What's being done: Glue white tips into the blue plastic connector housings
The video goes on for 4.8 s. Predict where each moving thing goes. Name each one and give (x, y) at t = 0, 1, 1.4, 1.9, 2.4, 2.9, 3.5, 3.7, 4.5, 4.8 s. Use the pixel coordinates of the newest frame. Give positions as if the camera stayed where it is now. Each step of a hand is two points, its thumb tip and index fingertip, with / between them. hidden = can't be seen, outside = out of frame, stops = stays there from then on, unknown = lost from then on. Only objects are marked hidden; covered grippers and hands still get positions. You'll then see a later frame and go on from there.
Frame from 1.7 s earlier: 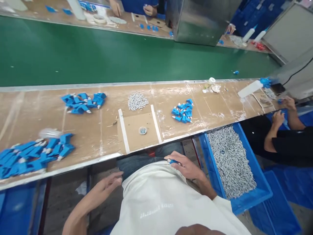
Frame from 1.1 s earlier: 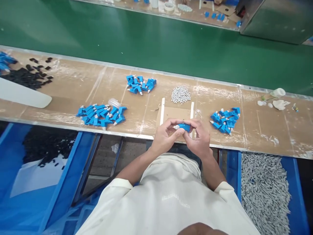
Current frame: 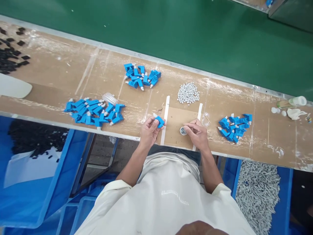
blue plastic connector housing: (159, 121) (160, 123) (164, 126) (177, 134) (178, 137) (178, 137) (171, 133) (171, 132) stops
thin wooden glue stick: (187, 129) (185, 129) (187, 128) (194, 132) (188, 133) (187, 132) (187, 129) hidden hidden hidden
small white tip: hidden hidden hidden hidden hidden hidden hidden hidden (189, 104) (193, 110)
left hand: (158, 121)/(158, 121) (158, 121)/(160, 120) (162, 123)/(164, 122) (176, 130)/(178, 135) (177, 132)/(179, 134) (177, 132)/(180, 134) (171, 128)/(173, 130) (170, 128)/(172, 129) (168, 127)/(172, 129) (168, 127)/(172, 126)
right hand: (184, 127)/(181, 126) (183, 128)/(181, 128) (186, 128)/(185, 128) (200, 129)/(197, 128) (191, 132)/(188, 131) (189, 132)/(185, 131) (190, 130)/(187, 128) (189, 126)/(188, 122) (189, 106)/(187, 108) (191, 112)/(193, 112)

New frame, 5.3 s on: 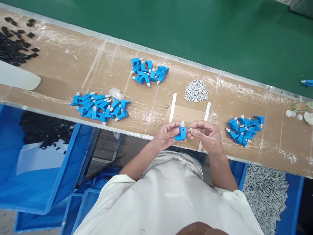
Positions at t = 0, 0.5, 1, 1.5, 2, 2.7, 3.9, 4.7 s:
blue plastic connector housing: (181, 133) (181, 135) (179, 135) (180, 137) (182, 139) (144, 85) stops
blue plastic connector housing: (308, 83) (308, 83) (308, 83) (308, 83) (308, 83) (308, 83) hidden (179, 145)
left hand: (180, 130)/(182, 128) (180, 133)/(180, 130) (180, 134)/(179, 130) (179, 135)/(179, 132) (183, 140)/(182, 137) (150, 97)/(144, 92) (165, 117)/(166, 113) (187, 128)/(186, 123)
right hand: (191, 131)/(190, 128) (186, 134)/(187, 132) (183, 133)/(184, 133) (182, 136)/(185, 132) (186, 140)/(187, 132) (212, 135)/(210, 131) unknown

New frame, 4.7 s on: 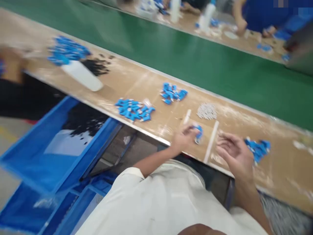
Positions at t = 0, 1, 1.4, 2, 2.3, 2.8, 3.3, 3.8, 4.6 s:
blue plastic connector housing: (198, 133) (185, 126) (185, 126) (186, 126) (186, 127) (195, 142) (195, 146) (194, 145) (190, 144)
thin wooden glue stick: hidden (204, 137) (204, 139) (204, 138) (208, 140) (212, 141) (208, 143) (206, 143) (214, 140)
left hand: (201, 131)/(199, 130) (187, 124)/(186, 127) (187, 123)/(187, 126) (186, 123)/(188, 126) (186, 125)/(188, 127) (198, 137)/(196, 142) (199, 140)/(195, 144) (198, 139)/(195, 143) (193, 139)/(192, 143)
right hand: (213, 148)/(220, 138) (204, 137)/(203, 138) (204, 138)/(204, 139) (204, 138)/(205, 141) (208, 138)/(207, 141) (218, 140)/(215, 142) (213, 146)/(212, 144) (210, 146)/(207, 144) (219, 141)/(217, 141)

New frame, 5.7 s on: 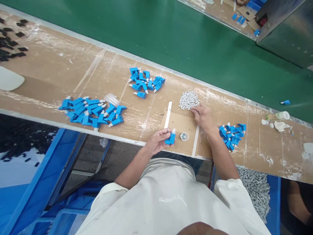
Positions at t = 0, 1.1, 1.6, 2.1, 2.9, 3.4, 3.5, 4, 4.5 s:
blue plastic connector housing: (171, 138) (172, 136) (179, 136) (178, 135) (176, 133) (177, 136) stops
small white tip: (191, 109) (194, 118) (188, 133) (188, 132) (191, 132) (183, 134) (183, 133) hidden hidden
left hand: (170, 134)/(172, 135) (171, 134)/(172, 131) (181, 134)/(179, 132) (178, 132)/(177, 130) (176, 130)/(176, 129) (177, 133)/(177, 131) (177, 133)/(177, 131) (177, 133)/(176, 129) (176, 134)/(177, 132)
right hand: (192, 109)/(189, 110) (192, 121)/(190, 120) (191, 135)/(189, 130) (190, 132)/(188, 130) (194, 131)/(191, 131) (185, 134)/(183, 134) (185, 134)/(182, 134) (182, 132)/(182, 134) (180, 134)/(182, 135)

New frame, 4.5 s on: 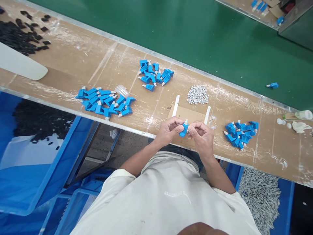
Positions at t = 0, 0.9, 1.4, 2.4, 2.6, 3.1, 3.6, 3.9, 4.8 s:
blue plastic connector housing: (184, 130) (188, 134) (166, 87) stops
blue plastic connector housing: (273, 86) (273, 86) (273, 86) (263, 71) (236, 84) (195, 128) (180, 129) stops
left hand: (184, 127)/(184, 126) (192, 132)/(189, 133) (159, 95)/(158, 93) (163, 119)/(164, 120) (188, 118)/(187, 111) (189, 123)/(188, 118) (179, 120)/(177, 123) stops
right hand: (187, 127)/(189, 129) (194, 132)/(189, 125) (205, 134)/(200, 130) (254, 65)/(253, 71) (230, 86)/(227, 87) (207, 134)/(211, 119) (194, 128)/(194, 129) (193, 128)/(193, 130) (190, 134)/(186, 135)

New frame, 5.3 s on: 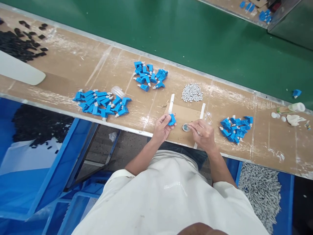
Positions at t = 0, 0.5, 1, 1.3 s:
blue plastic connector housing: (172, 119) (173, 121) (184, 128) (186, 132)
thin wooden glue stick: (190, 126) (190, 125) (200, 125) (197, 128)
left hand: (172, 114)/(172, 118) (174, 116)/(174, 116) (183, 125)/(185, 128) (185, 127)/(186, 131)
right hand: (189, 126)/(184, 126) (190, 125)/(187, 127) (205, 122)/(203, 124) (205, 126)/(202, 126)

